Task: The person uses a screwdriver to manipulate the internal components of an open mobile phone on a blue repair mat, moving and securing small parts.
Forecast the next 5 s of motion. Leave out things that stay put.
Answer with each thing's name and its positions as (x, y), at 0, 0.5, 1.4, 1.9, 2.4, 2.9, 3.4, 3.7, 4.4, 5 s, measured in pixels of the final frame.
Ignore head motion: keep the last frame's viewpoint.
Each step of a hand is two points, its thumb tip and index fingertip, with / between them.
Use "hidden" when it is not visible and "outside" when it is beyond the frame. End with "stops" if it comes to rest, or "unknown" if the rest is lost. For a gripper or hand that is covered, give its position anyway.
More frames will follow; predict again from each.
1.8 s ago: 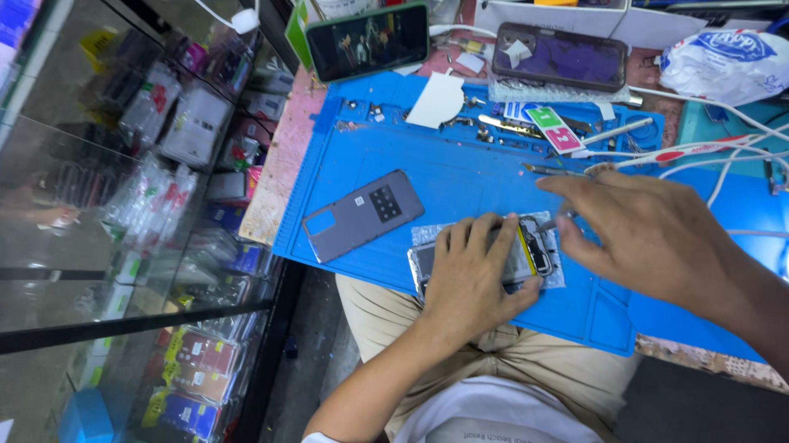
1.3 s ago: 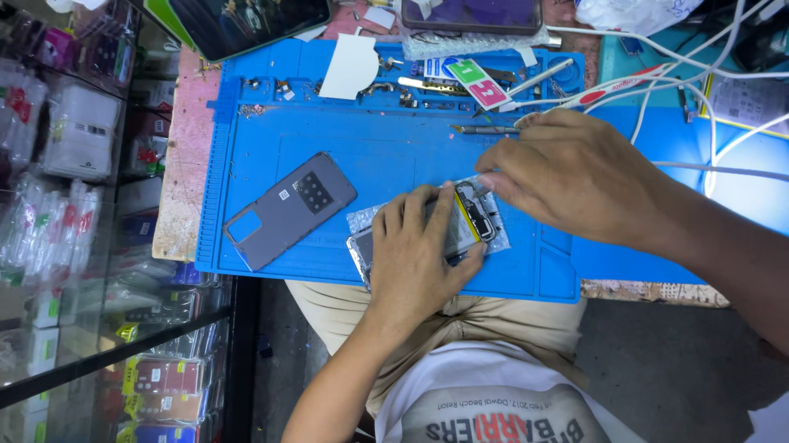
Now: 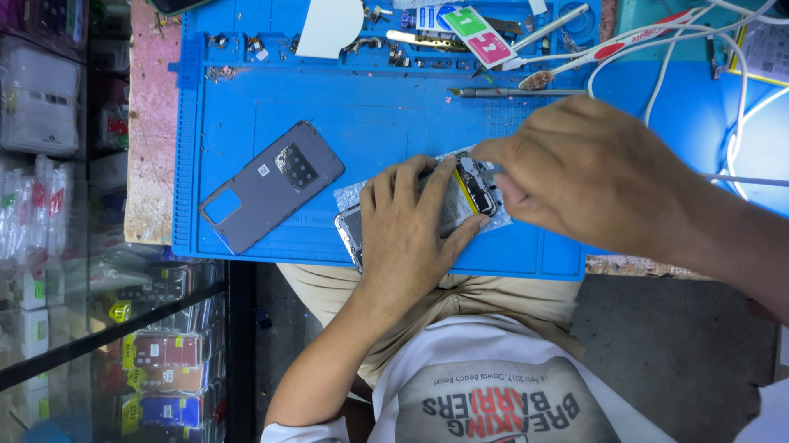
small screwdriver with red cap: (494, 171) (500, 163) (500, 169) (512, 184) (509, 187) (507, 182) (515, 181) (521, 176) (510, 184) (507, 181)
left hand: (483, 224)/(449, 159) (480, 225)/(449, 158) (480, 228)/(447, 162) (481, 233)/(446, 163) (481, 235)/(446, 163) (480, 235)/(447, 162) (486, 234)/(451, 165) (462, 180)/(473, 163) (472, 155)/(462, 135) (229, 109)/(221, 107)
right hand: (505, 187)/(492, 158) (519, 182)/(498, 128) (506, 185)/(498, 143) (529, 199)/(542, 180) (527, 208)/(541, 191) (519, 206)/(496, 157) (519, 194)/(506, 152) (520, 192)/(514, 155) (524, 186)/(526, 165) (517, 176)/(518, 154)

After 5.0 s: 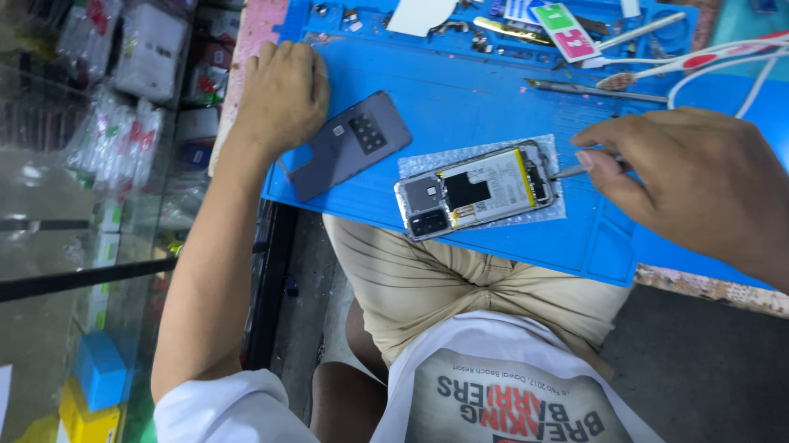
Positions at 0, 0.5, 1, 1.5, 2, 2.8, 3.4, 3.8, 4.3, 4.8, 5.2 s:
small screwdriver with red cap: (574, 170) (594, 165) (580, 166) (587, 162) (582, 161) (581, 166) (582, 164) (573, 155) (590, 154) (661, 154) (601, 178)
left hand: (319, 69)/(311, 67) (344, 88)/(347, 84) (536, 159)/(537, 155) (551, 154)/(532, 152) (527, 147)/(528, 129) (293, 72)/(290, 69) (286, 89)/(301, 71) (284, 110)/(305, 84) (446, 156)/(456, 133) (431, 123)/(432, 113) (398, 149)/(397, 120)
right hand: (586, 166)/(591, 145) (573, 172)/(590, 146) (586, 171)/(593, 138) (584, 165)/(598, 149) (580, 169)/(598, 144) (593, 169)/(575, 134) (590, 159)/(574, 136) (578, 162)/(572, 131) (592, 171)/(594, 132) (620, 158)/(641, 141) (592, 189)/(610, 169)

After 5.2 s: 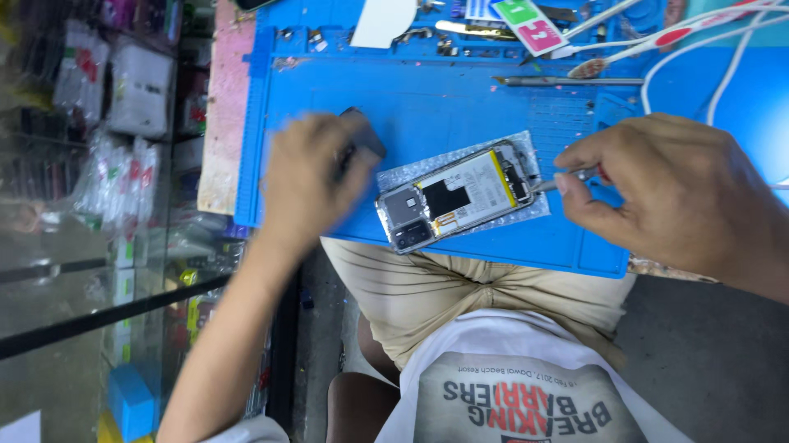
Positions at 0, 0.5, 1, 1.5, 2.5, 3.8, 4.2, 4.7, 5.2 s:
small screwdriver with red cap: (570, 177) (564, 167) (559, 168) (551, 172) (542, 166) (552, 158) (564, 163) (584, 161) (586, 154)
open phone with exposed battery: (456, 197) (470, 177) (467, 175) (468, 177) (461, 173) (466, 158) (464, 165) (447, 171) (447, 171)
left hand: (366, 163)/(360, 134) (482, 217)/(460, 136) (481, 214)/(458, 135) (480, 217)/(457, 136) (473, 217)/(448, 134) (483, 203)/(457, 122) (489, 207)/(457, 110) (508, 193)/(522, 179) (523, 182)/(512, 179)
right hand: (562, 189)/(578, 167) (565, 177)/(589, 168) (560, 180)/(585, 172) (560, 196)/(582, 178) (537, 181)/(533, 134) (562, 168)/(566, 127) (572, 176)/(586, 155) (594, 176)/(610, 154) (598, 163)/(618, 146)

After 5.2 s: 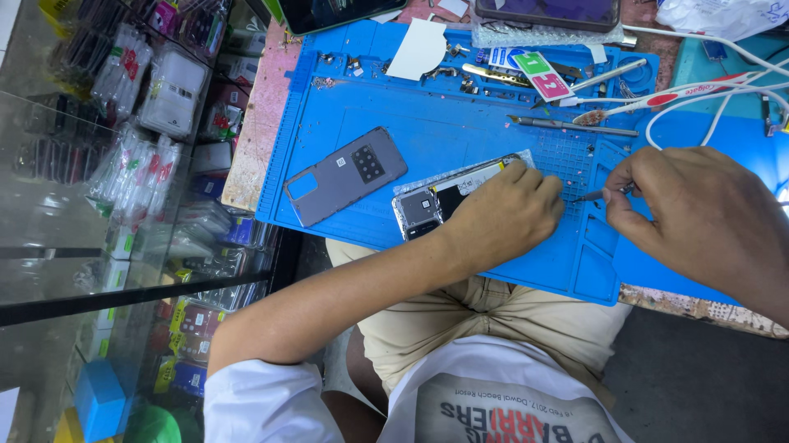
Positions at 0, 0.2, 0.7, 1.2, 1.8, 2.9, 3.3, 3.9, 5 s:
small screwdriver with red cap: (598, 194) (597, 194) (586, 198) (560, 200) (553, 192) (553, 196) (551, 196) (560, 191) (568, 169)
left hand: (539, 216)/(528, 213) (536, 212)/(532, 202) (332, 137)/(322, 131) (467, 237)/(456, 169) (471, 242)/(456, 154) (466, 240)/(455, 159) (467, 240)/(458, 161) (470, 239)/(460, 161) (310, 128)/(309, 117)
right hand: (608, 204)/(626, 190) (608, 202)/(625, 190) (595, 211)/(614, 203) (563, 216)/(575, 207) (555, 218)/(547, 184) (565, 211)/(553, 178) (561, 209)/(547, 176) (566, 206)/(562, 182) (563, 170)/(586, 156)

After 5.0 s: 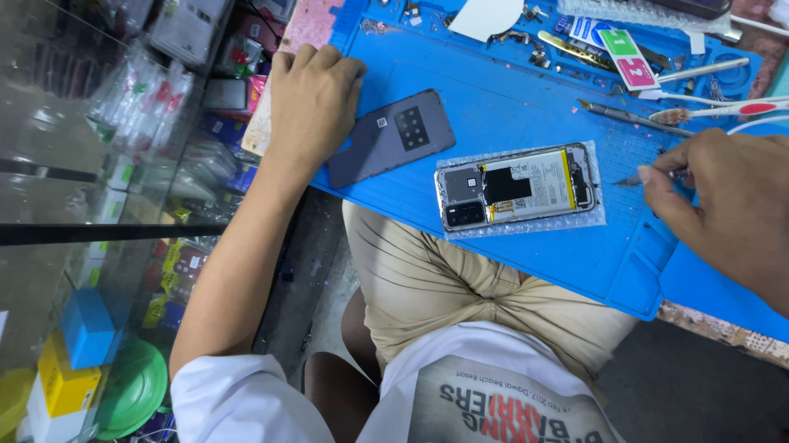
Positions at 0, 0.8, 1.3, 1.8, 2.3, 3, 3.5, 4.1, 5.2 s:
small screwdriver with red cap: (653, 178) (515, 169) (507, 162) (538, 154) (555, 172) (609, 148) stops
open phone with exposed battery: (517, 187) (539, 189) (536, 191) (538, 192) (541, 192) (535, 193) (547, 170) (558, 127) (545, 206)
left hand: (358, 81)/(360, 69) (475, 241)/(447, 143) (477, 242)/(445, 141) (478, 242)/(447, 144) (482, 241)/(454, 148) (474, 237)/(464, 160) (482, 246)/(462, 207) (480, 250)/(471, 214) (430, 287)/(425, 292)
right hand: (638, 177)/(668, 166) (507, 179)/(527, 162) (497, 176)/(508, 157) (524, 171)/(528, 146) (550, 184)/(558, 162) (557, 236)/(567, 180) (574, 175)/(575, 139) (591, 127)/(600, 93) (572, 346)/(591, 332)

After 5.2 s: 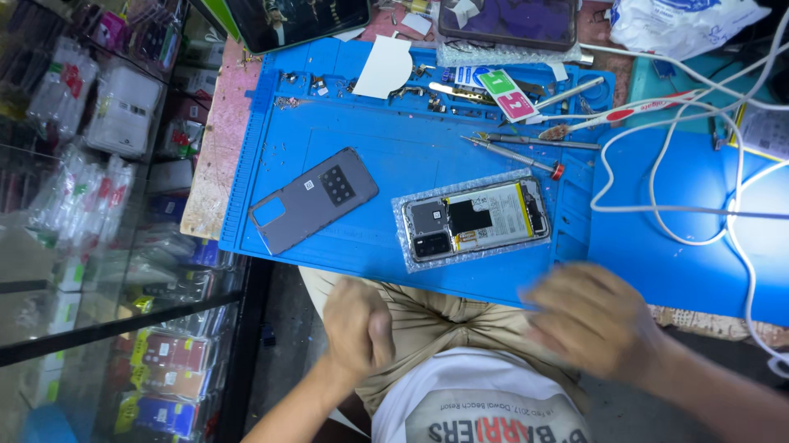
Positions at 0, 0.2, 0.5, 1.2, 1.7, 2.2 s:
gray phone back cover: (313, 201) (313, 201) (313, 201) (304, 189) (217, 155) (270, 140)
left hand: (388, 308)/(384, 314) (381, 342)/(381, 321) (381, 333)/(379, 304) (304, 234)/(270, 170) (243, 185)/(178, 156) (391, 240)/(362, 169)
right hand: (526, 332)/(540, 315) (624, 391)/(629, 378) (512, 335)/(509, 316) (517, 311)/(511, 294) (517, 309)/(517, 296) (543, 361)/(520, 336)

